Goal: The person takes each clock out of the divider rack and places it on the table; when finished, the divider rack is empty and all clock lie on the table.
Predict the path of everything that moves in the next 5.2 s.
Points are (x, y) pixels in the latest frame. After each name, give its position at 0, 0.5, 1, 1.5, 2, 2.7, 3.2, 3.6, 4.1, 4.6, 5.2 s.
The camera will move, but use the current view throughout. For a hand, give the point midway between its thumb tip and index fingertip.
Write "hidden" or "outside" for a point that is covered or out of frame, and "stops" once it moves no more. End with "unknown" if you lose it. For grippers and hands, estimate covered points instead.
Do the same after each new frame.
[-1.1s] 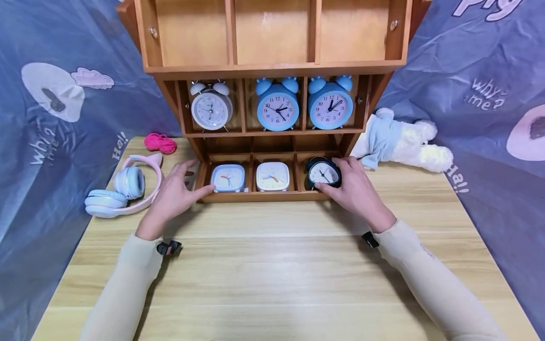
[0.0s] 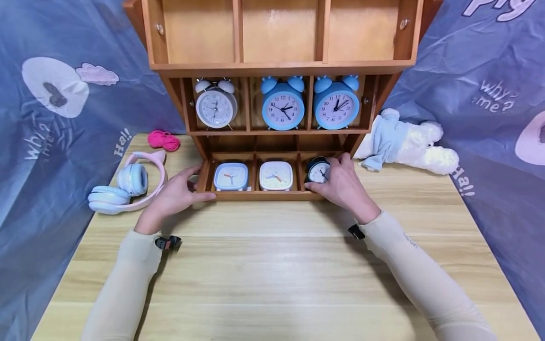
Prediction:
dark green alarm clock: (321, 172) (321, 172) (323, 171) (330, 168) (341, 169) (362, 177) (385, 176) (385, 178) (378, 180) stops
right hand: (325, 173) (325, 173) (328, 172) (334, 167) (344, 167) (364, 174) (386, 171) (388, 174) (382, 175) stops

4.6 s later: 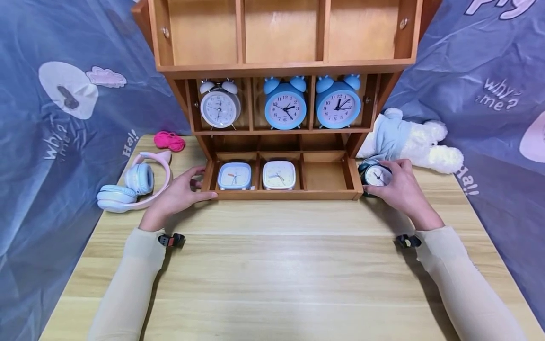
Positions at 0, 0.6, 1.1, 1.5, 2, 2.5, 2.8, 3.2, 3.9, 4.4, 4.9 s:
right hand: (382, 174) (382, 173) (383, 170) (377, 165) (360, 163) (340, 163) (328, 165) (311, 168) (288, 169) (279, 169) (277, 169)

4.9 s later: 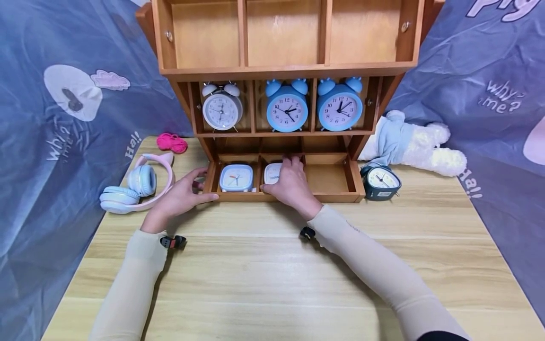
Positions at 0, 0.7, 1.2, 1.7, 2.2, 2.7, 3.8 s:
white square clock: (278, 176) (278, 175) (281, 171) (290, 168) (315, 169) (341, 172) (404, 172)
right hand: (278, 171) (276, 173) (280, 171) (289, 168) (316, 168) (343, 170) (409, 167)

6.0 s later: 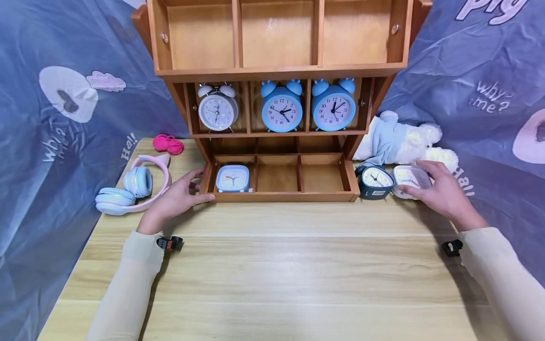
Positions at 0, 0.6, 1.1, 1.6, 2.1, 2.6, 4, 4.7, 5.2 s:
right hand: (417, 172) (422, 166) (399, 164) (365, 161) (328, 159) (285, 170) (232, 171) (227, 172) (226, 175)

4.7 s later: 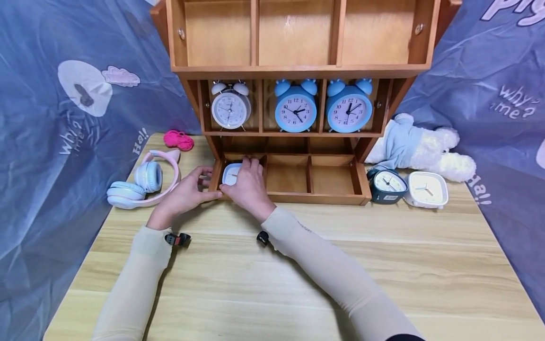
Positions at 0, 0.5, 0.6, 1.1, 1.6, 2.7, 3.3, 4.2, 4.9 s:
light blue square clock: (236, 176) (236, 175) (236, 175) (236, 175) (237, 171) (250, 170) (263, 174) (246, 195) (235, 214)
right hand: (237, 171) (235, 174) (234, 175) (235, 177) (237, 170) (251, 169) (263, 173) (247, 194) (235, 214)

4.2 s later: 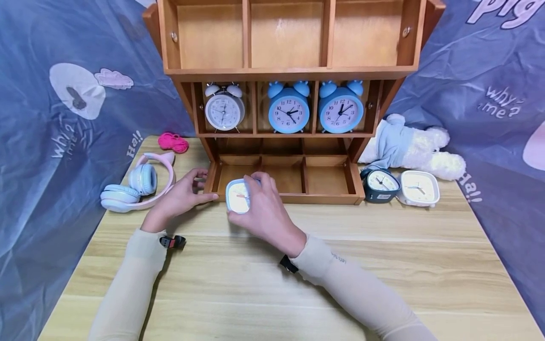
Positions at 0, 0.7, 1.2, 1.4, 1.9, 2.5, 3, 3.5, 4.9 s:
light blue square clock: (241, 196) (231, 215) (227, 219) stops
right hand: (241, 195) (230, 215) (226, 220) (225, 219) (226, 219) (239, 200) (267, 167) (316, 121) (349, 108)

